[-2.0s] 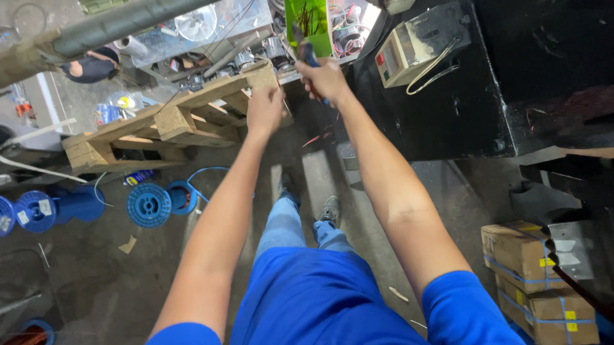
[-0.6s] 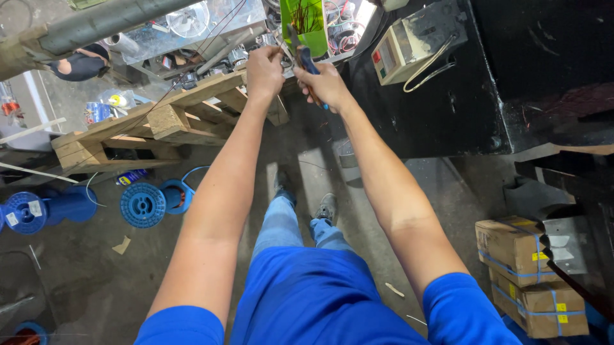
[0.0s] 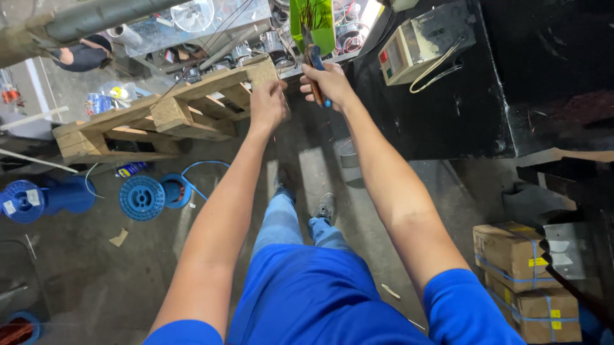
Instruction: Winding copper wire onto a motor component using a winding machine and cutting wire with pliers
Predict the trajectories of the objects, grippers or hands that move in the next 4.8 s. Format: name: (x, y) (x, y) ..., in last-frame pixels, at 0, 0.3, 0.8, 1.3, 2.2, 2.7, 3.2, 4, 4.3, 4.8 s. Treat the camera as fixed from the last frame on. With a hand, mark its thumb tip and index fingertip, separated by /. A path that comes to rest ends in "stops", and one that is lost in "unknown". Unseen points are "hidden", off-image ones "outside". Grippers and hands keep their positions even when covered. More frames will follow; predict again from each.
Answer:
short thin copper wire piece: (287, 103) (294, 72) (293, 49) (295, 52) (279, 93) (289, 58) (288, 56) (287, 65) stops
left hand: (279, 85)/(288, 88) (277, 72)/(286, 71) (282, 51)/(292, 54) (284, 57)/(295, 61) (278, 93)/(283, 93) (282, 65)/(288, 66) (282, 63)/(290, 64) (279, 72)/(290, 73) (277, 71)/(287, 74) (279, 72)/(283, 82)

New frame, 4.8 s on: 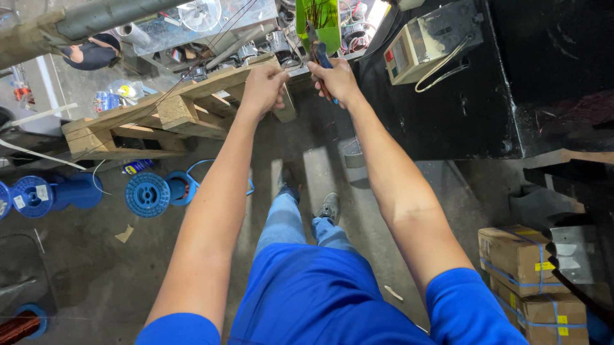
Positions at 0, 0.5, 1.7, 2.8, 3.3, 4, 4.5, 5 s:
short thin copper wire piece: (293, 71) (283, 91) (291, 125) (288, 119) (295, 130) (299, 70) (299, 73) (299, 76)
left hand: (285, 74)/(289, 84) (274, 95)/(284, 97) (286, 64)/(297, 64) (287, 66)/(297, 68) (288, 95)/(295, 95) (295, 67)/(300, 67) (297, 89)/(304, 92) (292, 79)/(299, 78)

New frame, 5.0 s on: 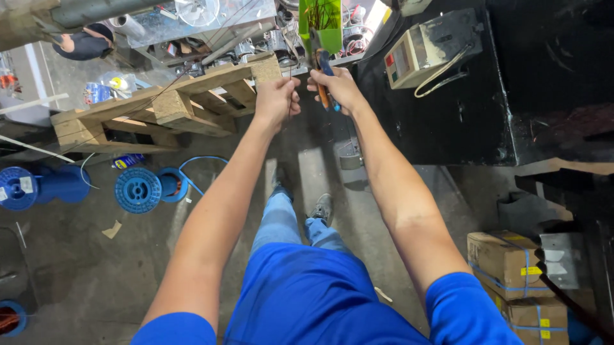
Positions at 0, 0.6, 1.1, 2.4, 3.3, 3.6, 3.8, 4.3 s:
short thin copper wire piece: (299, 80) (303, 74) (303, 68) (298, 74) (304, 65) stops
left hand: (292, 82)/(299, 82) (300, 76)/(306, 76) (301, 71)/(308, 74) (287, 70)/(296, 75) (298, 63)/(306, 70) (297, 62)/(307, 66) (297, 60)/(307, 66) (294, 73)/(304, 73)

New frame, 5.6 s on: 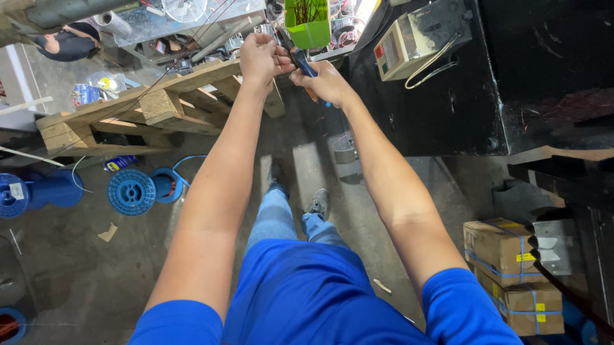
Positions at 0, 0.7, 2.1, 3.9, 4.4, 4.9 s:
pliers with orange and blue handles: (297, 58) (293, 54) (312, 115) outside outside outside
left hand: (271, 42)/(274, 40) (271, 35)/(275, 35) (253, 120)/(247, 111) unknown
right hand: (290, 76)/(305, 86) (286, 72)/(298, 82) (302, 117)/(303, 126) outside outside outside

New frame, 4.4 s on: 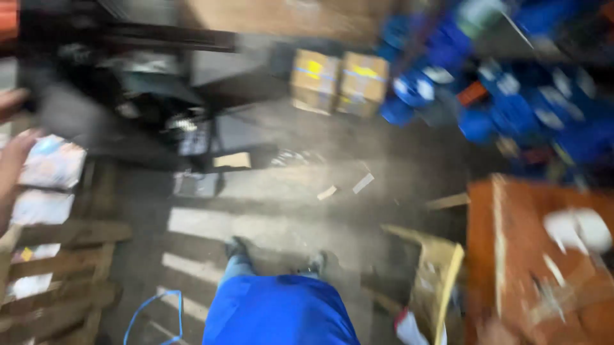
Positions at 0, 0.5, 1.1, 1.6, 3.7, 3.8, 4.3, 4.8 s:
pliers with orange and blue handles: (411, 263) (378, 210) outside outside hidden hidden hidden hidden
left hand: (23, 128)/(5, 92) outside outside outside unknown
right hand: (475, 285)/(487, 286) (349, 189)/(367, 180) (65, 160)/(67, 149) (40, 70)/(56, 69) unknown

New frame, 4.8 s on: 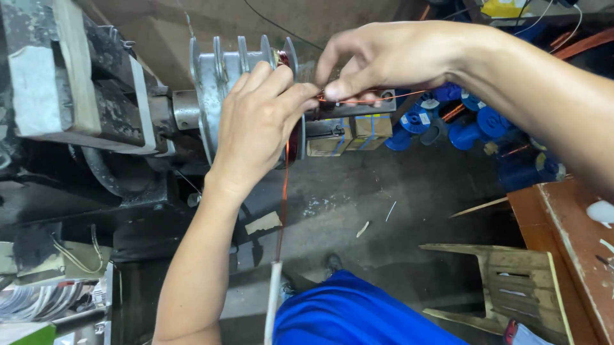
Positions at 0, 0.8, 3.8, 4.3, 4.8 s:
copper coil lead wire: (369, 98) (311, 99) hidden hidden (327, 5)
left hand: (319, 101)/(312, 88) (310, 98)/(297, 102) outside outside (277, 86)/(284, 78)
right hand: (327, 99)/(322, 91) (315, 99)/(332, 98) unknown

